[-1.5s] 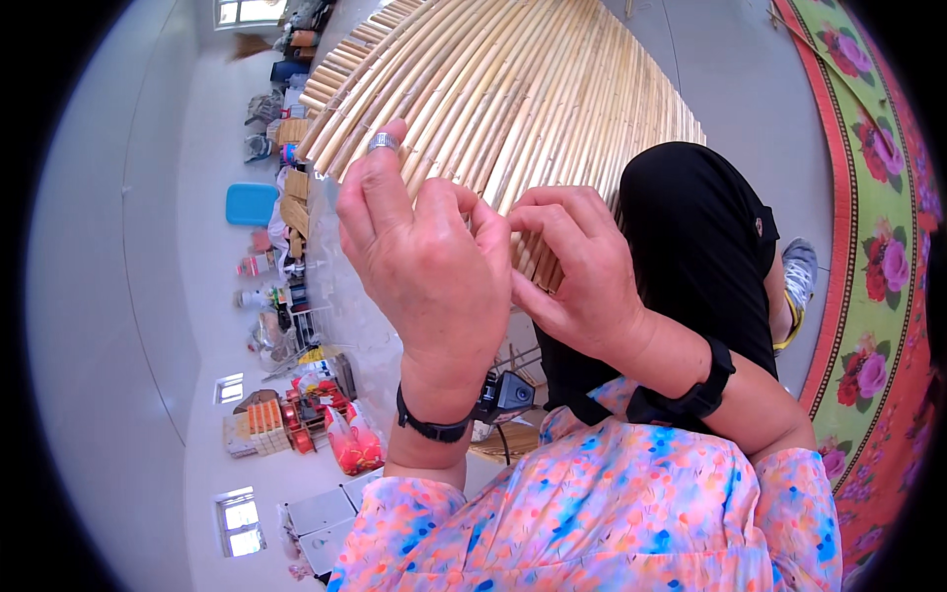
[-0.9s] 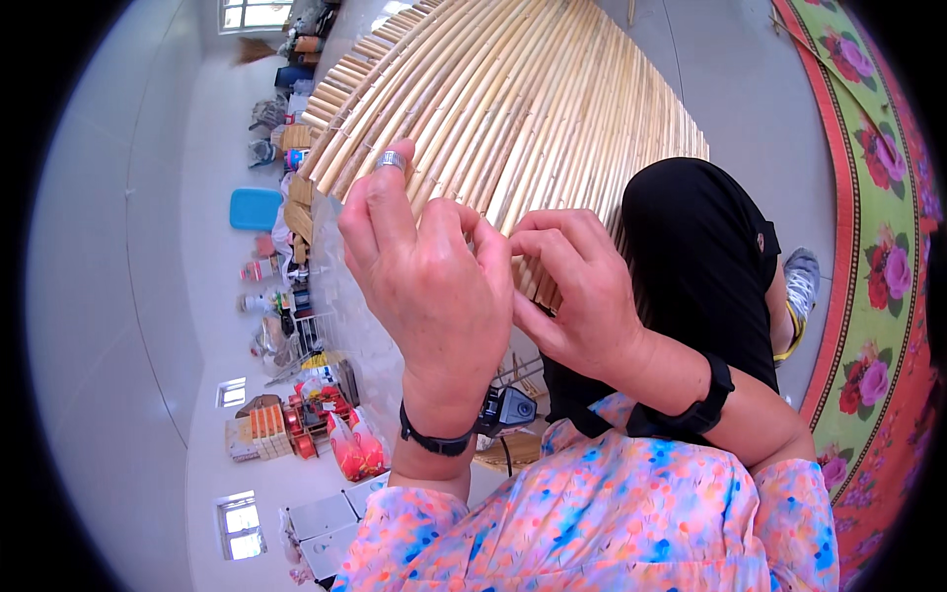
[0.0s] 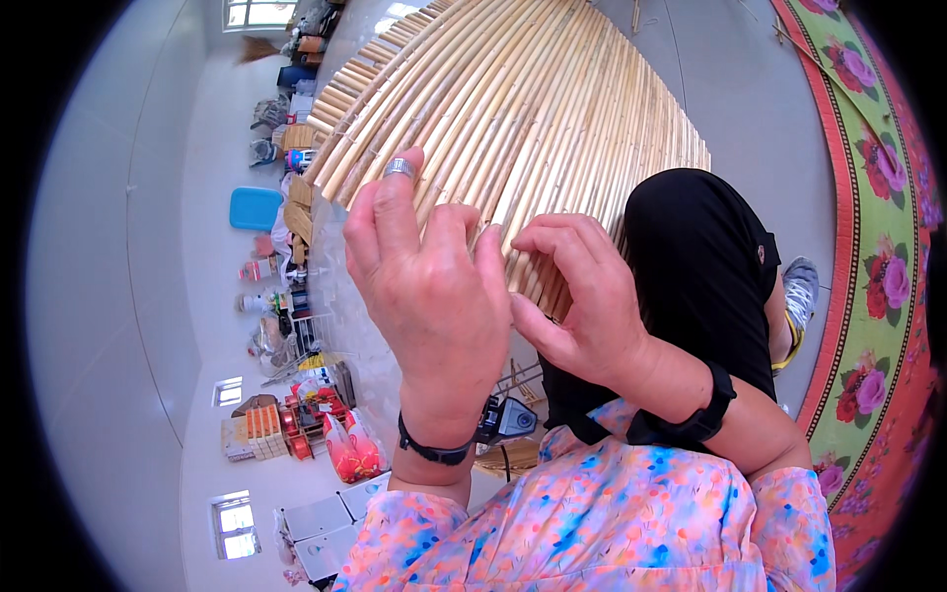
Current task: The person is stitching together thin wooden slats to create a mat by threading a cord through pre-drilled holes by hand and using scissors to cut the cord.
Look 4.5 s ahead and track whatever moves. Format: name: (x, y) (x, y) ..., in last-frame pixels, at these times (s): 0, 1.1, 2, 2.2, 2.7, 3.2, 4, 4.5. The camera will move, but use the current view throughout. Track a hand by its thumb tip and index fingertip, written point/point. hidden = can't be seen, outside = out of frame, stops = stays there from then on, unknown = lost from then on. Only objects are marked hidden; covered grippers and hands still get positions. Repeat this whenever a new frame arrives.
wooden slat mat: (525, 121) (518, 131) (444, 176) (454, 173) (450, 177) (441, 178) (442, 155) (435, 156)
long metal needle: hidden hidden hidden hidden hidden hidden (461, 240) (512, 218)
thin white cord: hidden (484, 223) (555, 274) (558, 267) (560, 265) (555, 268) (543, 273) (533, 277)
left hand: (479, 239)/(468, 222) (481, 238)/(472, 236) (479, 259)/(434, 223) (487, 234)/(442, 200) (506, 225)/(483, 209) (499, 215)/(489, 207) (499, 212)/(490, 213) (515, 217)/(500, 227)
right hand: (521, 296)/(526, 247) (523, 290)/(534, 241) (564, 265)/(584, 206) (575, 260)/(589, 200) (575, 259)/(579, 189) (567, 263)/(571, 185) (553, 270)/(555, 171) (551, 269)/(539, 184)

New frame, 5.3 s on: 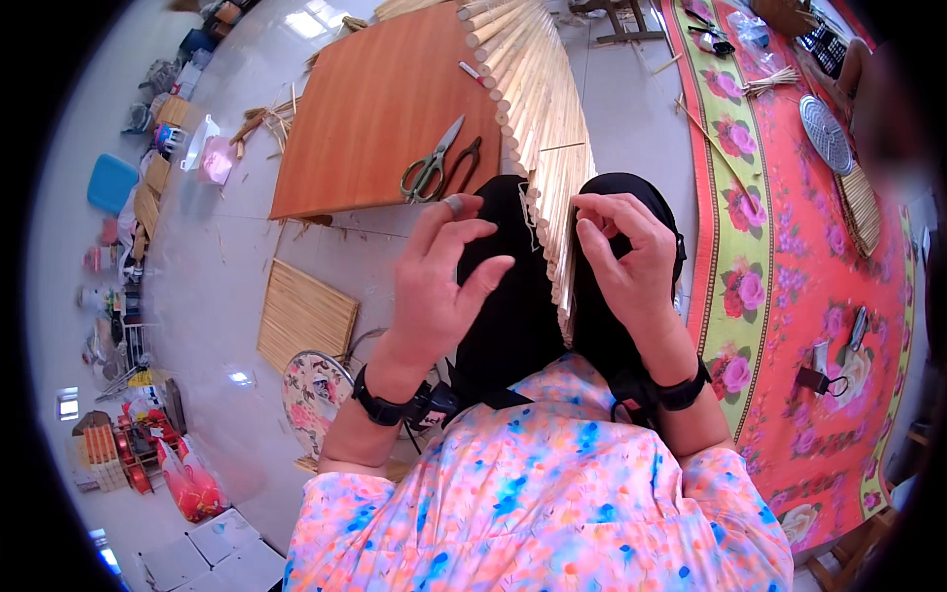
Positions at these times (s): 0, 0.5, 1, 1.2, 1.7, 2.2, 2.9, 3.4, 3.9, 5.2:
wooden slat mat: (540, 111) (540, 111) (540, 111) (540, 111) (540, 111) (540, 111) (540, 111) (540, 111) (556, 79) (551, 85)
thin white cord: (528, 216) (518, 229) (529, 270) (552, 271) (601, 258) (545, 274) (568, 264) (591, 234) (555, 155) (524, 183)
left hand: (510, 257)/(485, 221) (512, 256)/(505, 256) (512, 269)/(518, 283) (555, 294)/(562, 289) (591, 276)/(568, 201) (584, 270)/(582, 249) (581, 262)/(572, 219) (582, 245)/(583, 236) (552, 160)/(548, 150) (532, 159)/(534, 155)
right hand: (584, 222)/(582, 199) (574, 245)/(572, 227) (534, 318)/(527, 308) (557, 337)/(547, 331) (572, 253)/(587, 235) (555, 266)/(573, 240) (581, 255)/(578, 248) (587, 224)/(594, 234) (538, 165)/(541, 144) (524, 170)/(519, 155)

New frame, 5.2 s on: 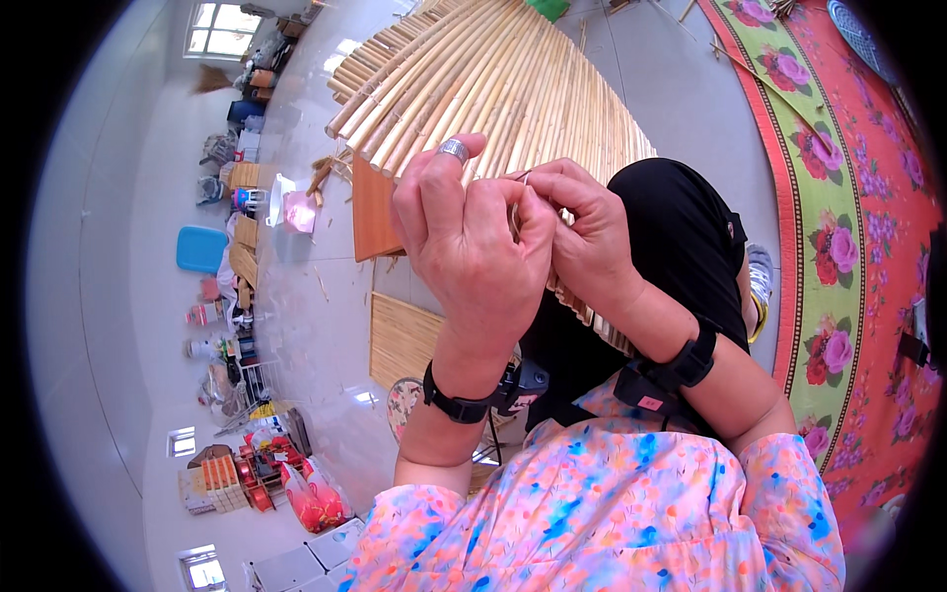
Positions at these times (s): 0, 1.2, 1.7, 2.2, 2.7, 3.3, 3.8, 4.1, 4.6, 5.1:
thin white cord: (515, 219) (520, 210) (519, 207) (517, 207) (519, 198) (516, 193) (530, 171) (527, 187) (526, 187) (528, 168)
right hand: (521, 199)/(511, 185) (531, 180)/(520, 157) (530, 177)/(521, 159) (529, 177)/(522, 165) (537, 174)/(533, 168) (536, 164)/(521, 167) (546, 141)/(529, 158) (565, 133)/(546, 143) (535, 154)/(527, 168) (546, 149)/(524, 159)

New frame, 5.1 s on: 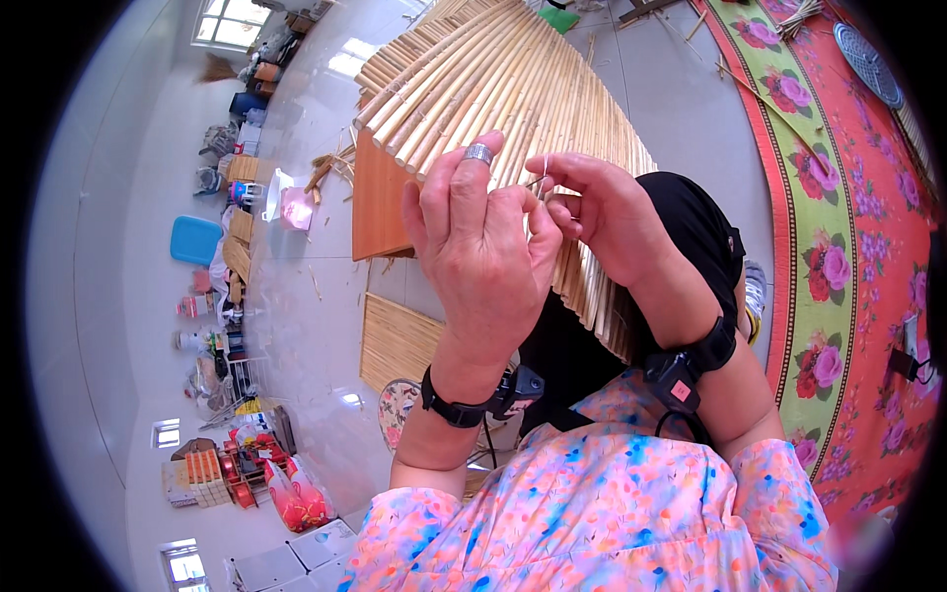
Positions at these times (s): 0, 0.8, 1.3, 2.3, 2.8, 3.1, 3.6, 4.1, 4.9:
left hand: (525, 207)/(522, 203) (529, 212)/(521, 216) (525, 215)/(516, 222) (549, 198)/(528, 193) (541, 192)/(531, 193) (543, 190)/(530, 194) (542, 187)/(528, 197) (538, 186)/(525, 198) (534, 178)/(516, 188)

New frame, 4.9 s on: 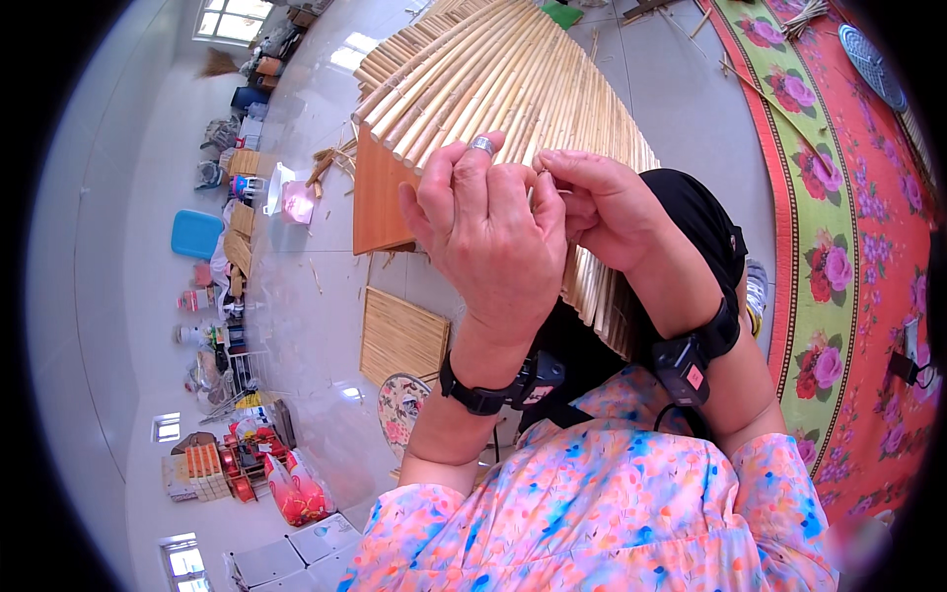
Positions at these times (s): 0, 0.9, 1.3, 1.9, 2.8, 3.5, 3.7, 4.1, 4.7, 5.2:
thin white cord: (537, 163) (545, 174) (558, 155) (547, 179) (554, 168) (552, 179) (548, 185) (547, 177) (573, 166) (549, 179)
left hand: (535, 174)/(517, 183) (541, 199)/(526, 203) (536, 197)/(525, 204) (540, 191)/(526, 197) (540, 203)/(532, 208) (542, 202)/(530, 206) (541, 204)/(529, 207) (540, 202)/(529, 208) (535, 202)/(526, 203) (537, 199)/(525, 202)
right hand: (549, 152)/(536, 169) (555, 154)/(542, 165) (566, 138)/(556, 152) (554, 160)/(534, 168) (566, 143)/(556, 152) (553, 157)/(528, 163) (549, 165)/(529, 167) (554, 156)/(541, 162) (570, 142)/(556, 152) (554, 153)/(550, 164)

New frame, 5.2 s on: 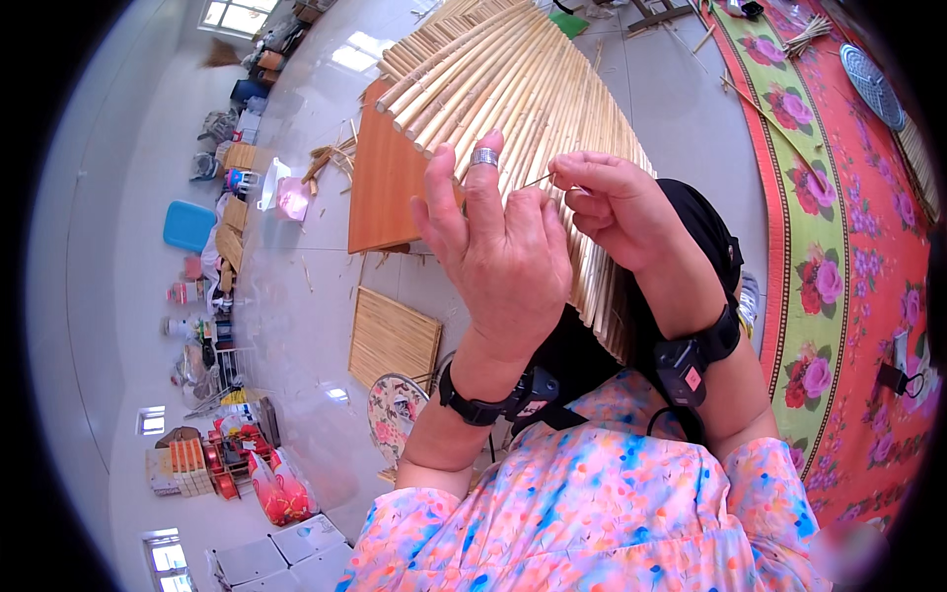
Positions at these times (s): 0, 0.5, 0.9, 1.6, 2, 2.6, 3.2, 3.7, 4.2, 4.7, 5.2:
thin white cord: (556, 184) (563, 191) (557, 191) (554, 187) (554, 198) (553, 210) (541, 233) (542, 229) (553, 209) (548, 211) (561, 192)
left hand: (545, 202)/(533, 204) (542, 205)/(533, 208) (541, 205)/(532, 209) (542, 205)/(530, 207) (552, 226)/(528, 205) (549, 240)/(539, 248) (530, 267)/(523, 264) (537, 265)/(529, 260) (542, 237)/(539, 231) (533, 239)/(532, 236) (551, 213)/(552, 210)
right hand: (562, 159)/(558, 169) (597, 153)/(587, 135) (556, 179)/(552, 174) (558, 178)/(548, 159) (558, 173)/(548, 168) (558, 176)/(548, 171) (561, 176)/(554, 169) (562, 177)/(554, 171) (568, 174)/(560, 172) (578, 159)/(570, 159) (588, 161)/(580, 147)

